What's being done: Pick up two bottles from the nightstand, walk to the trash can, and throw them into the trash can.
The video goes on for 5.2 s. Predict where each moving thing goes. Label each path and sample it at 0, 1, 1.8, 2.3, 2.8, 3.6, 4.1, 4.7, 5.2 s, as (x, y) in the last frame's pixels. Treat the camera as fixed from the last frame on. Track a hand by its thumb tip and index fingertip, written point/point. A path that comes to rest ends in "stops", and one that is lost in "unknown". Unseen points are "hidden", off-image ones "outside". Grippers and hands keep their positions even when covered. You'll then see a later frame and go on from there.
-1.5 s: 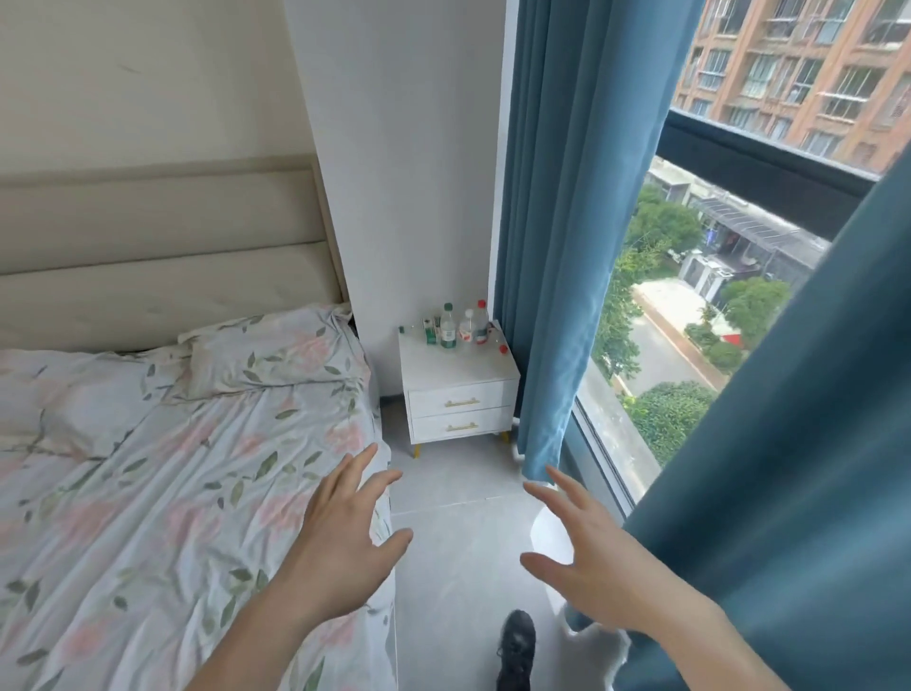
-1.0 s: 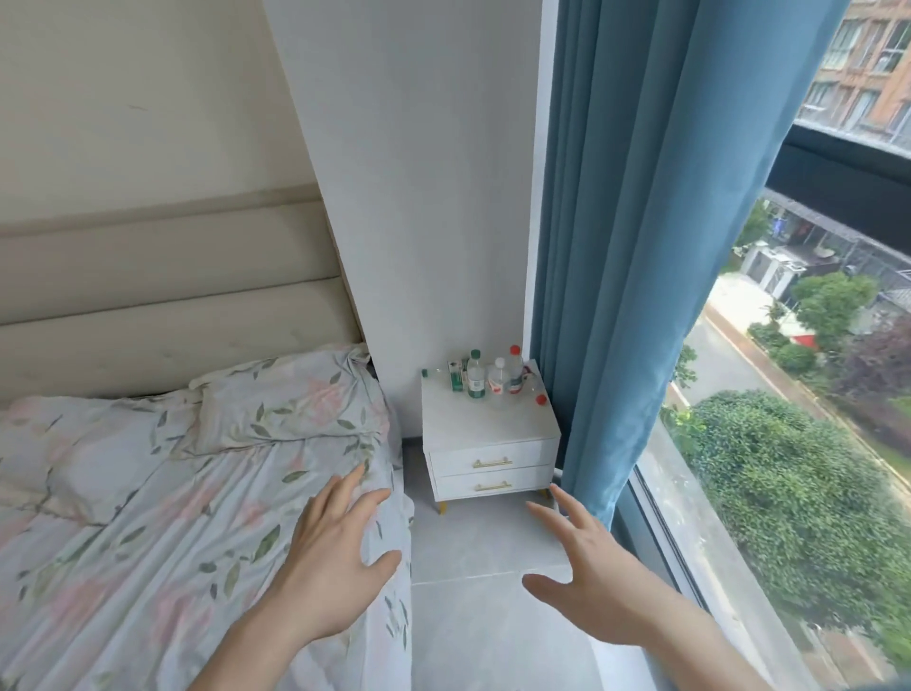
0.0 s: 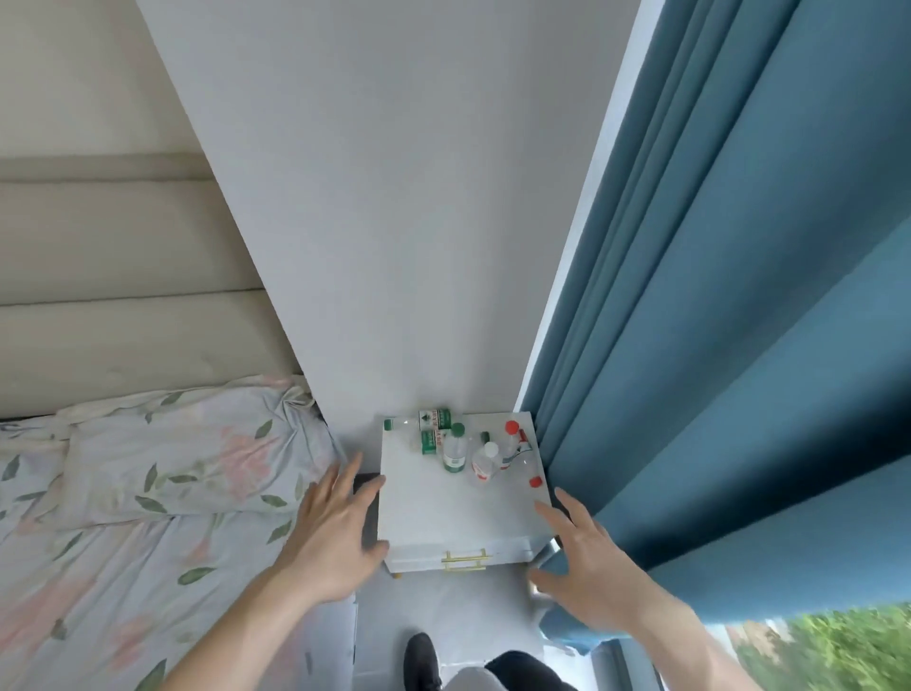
clear bottle with green cap and green label: (454, 449) (454, 449) (450, 453) (412, 435) (421, 430) (518, 432) (651, 662) outside hidden
clear bottle with white cap: (485, 462) (485, 462) (485, 462) (486, 462) (471, 477) (539, 478) outside outside hidden
left hand: (389, 534)/(382, 467) (461, 447)/(470, 427) (445, 447)/(450, 437) (407, 431)/(418, 424) (415, 423)/(426, 418) (520, 407)/(543, 401) (670, 683)/outside unknown
right hand: (533, 568)/(534, 497) (563, 468)/(569, 437) (509, 490)/(523, 476) (473, 463)/(484, 443) (476, 464)/(474, 450) (545, 469)/(555, 447) outside unknown

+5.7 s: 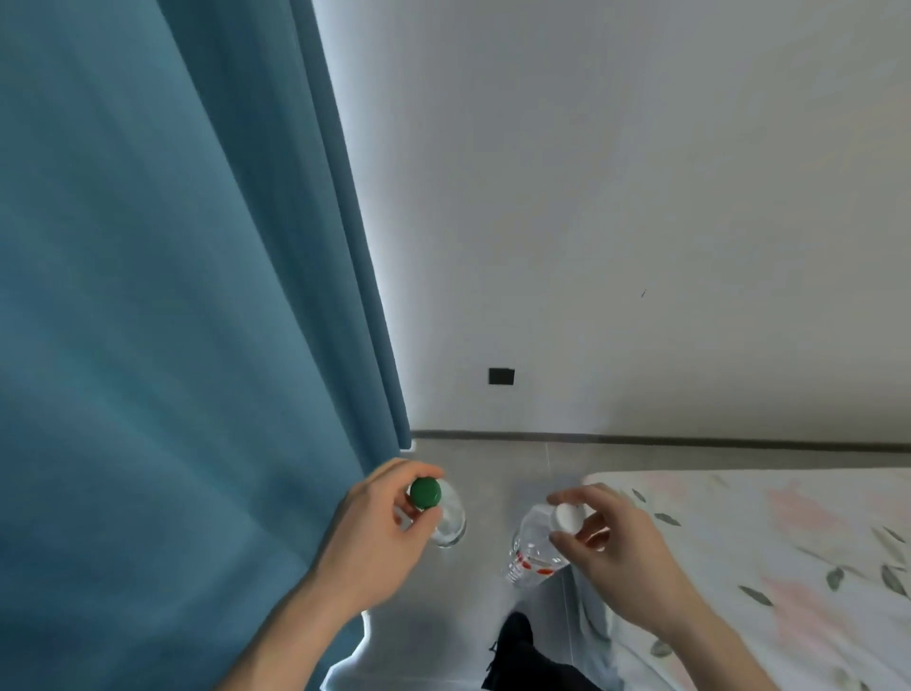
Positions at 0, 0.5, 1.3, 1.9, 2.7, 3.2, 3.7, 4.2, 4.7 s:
clear bottle with green cap and green label: (440, 510) (535, 312) (657, 219) (883, 206) outside outside outside outside outside
clear bottle with white cap: (541, 543) (595, 349) (684, 256) (910, 254) outside outside outside outside outside
left hand: (434, 511)/(445, 484) (520, 339)/(531, 318) (651, 240)/(667, 231) (862, 226)/(886, 219) outside outside outside outside outside
right hand: (553, 537)/(548, 509) (607, 358)/(601, 338) (700, 278)/(706, 261) outside outside outside outside outside outside

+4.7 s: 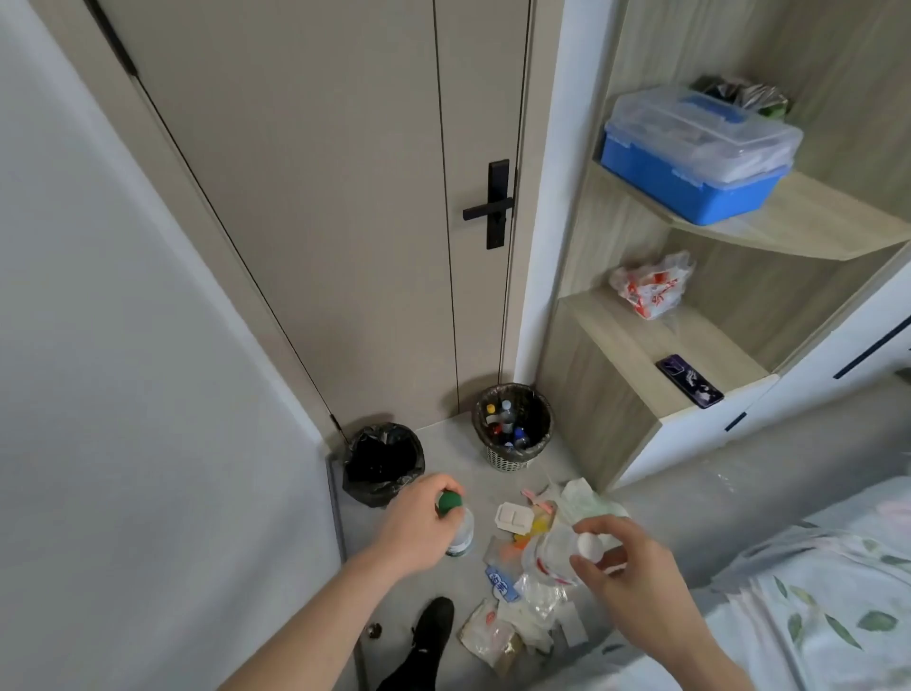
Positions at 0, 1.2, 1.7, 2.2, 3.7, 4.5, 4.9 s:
clear bottle with green cap and green label: (457, 526) (502, 358) (510, 380) (512, 389) (517, 383) hidden hidden
clear bottle with white cap: (557, 554) (545, 345) (532, 369) (534, 381) (532, 397) hidden hidden
left hand: (457, 507)/(463, 496) (489, 375)/(493, 376) (503, 401)/(506, 400) (496, 415)/(503, 411) (572, 523)/(616, 516) outside outside
right hand: (573, 562)/(574, 541) (548, 394)/(546, 384) (537, 410)/(534, 404) (535, 416)/(535, 410) (588, 603)/(649, 584) outside outside

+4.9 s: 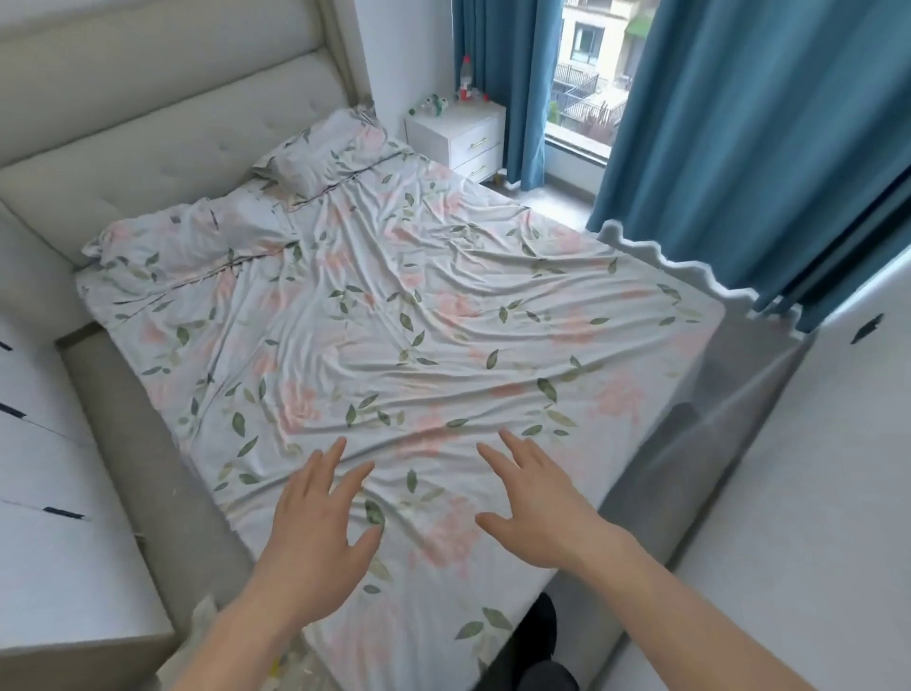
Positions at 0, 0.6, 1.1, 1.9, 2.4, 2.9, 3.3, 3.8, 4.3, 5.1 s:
left hand: (382, 514)/(369, 452) (525, 364)/(495, 308) (574, 291)/(551, 242) (692, 183)/(665, 156) (749, 123)/(726, 102) (770, 75)/(748, 55) (764, 70)/(742, 56) (773, 30)/(750, 19) (692, 43)/(667, 36) (581, 5)/outside
right hand: (477, 509)/(482, 437) (611, 373)/(616, 319) (664, 298)/(661, 255) (775, 169)/(754, 144) (815, 115)/(793, 98) (830, 59)/(808, 43) (828, 45)/(809, 23) (821, 20)/(796, 11) (733, 19)/(707, 13) outside

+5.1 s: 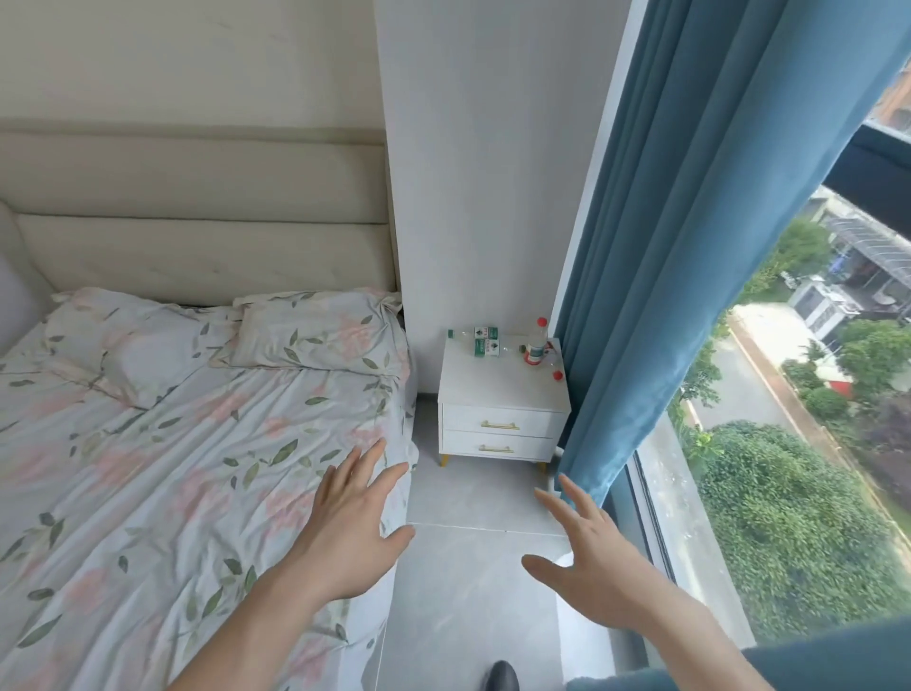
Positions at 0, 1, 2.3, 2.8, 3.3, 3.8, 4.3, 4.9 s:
clear bottle with green cap and green label: (480, 332) (480, 332) (479, 329) (479, 334) (483, 290) (564, 351) (574, 569) outside
clear bottle with red cap and red label: (537, 342) (537, 342) (534, 340) (524, 349) (518, 341) (550, 410) (494, 631) outside
left hand: (413, 514)/(406, 452) (437, 316)/(433, 297) (451, 321)/(456, 323) (450, 326)/(457, 330) (472, 271)/(480, 269) (560, 324)/(568, 318) (566, 521)/(580, 529) outside
right hand: (525, 554)/(536, 482) (523, 325)/(530, 310) (528, 316)/(540, 312) (531, 324)/(531, 317) (529, 312)/(528, 305) (554, 372)/(567, 359) (494, 600)/(525, 608) outside

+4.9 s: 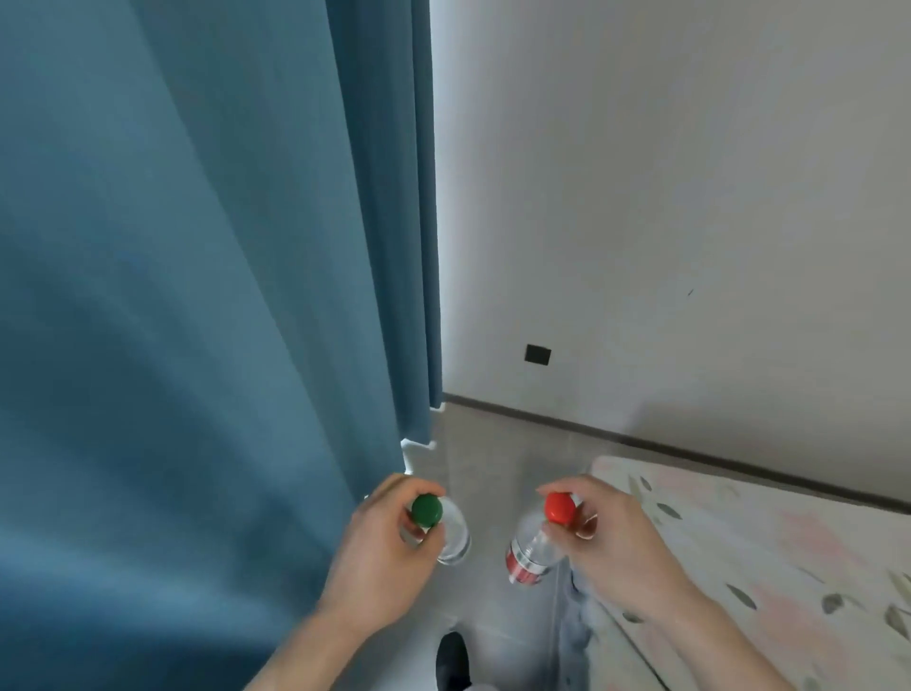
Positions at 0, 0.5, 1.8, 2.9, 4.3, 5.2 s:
clear bottle with green cap and green label: (444, 529) (524, 330) (750, 185) outside outside outside
clear bottle with red cap and red label: (537, 543) (595, 361) (762, 235) outside outside outside
left hand: (437, 531)/(445, 508) (512, 353)/(519, 333) (737, 230)/(744, 233) outside outside outside
right hand: (548, 531)/(537, 499) (605, 374)/(605, 352) (764, 259)/(769, 252) outside outside outside

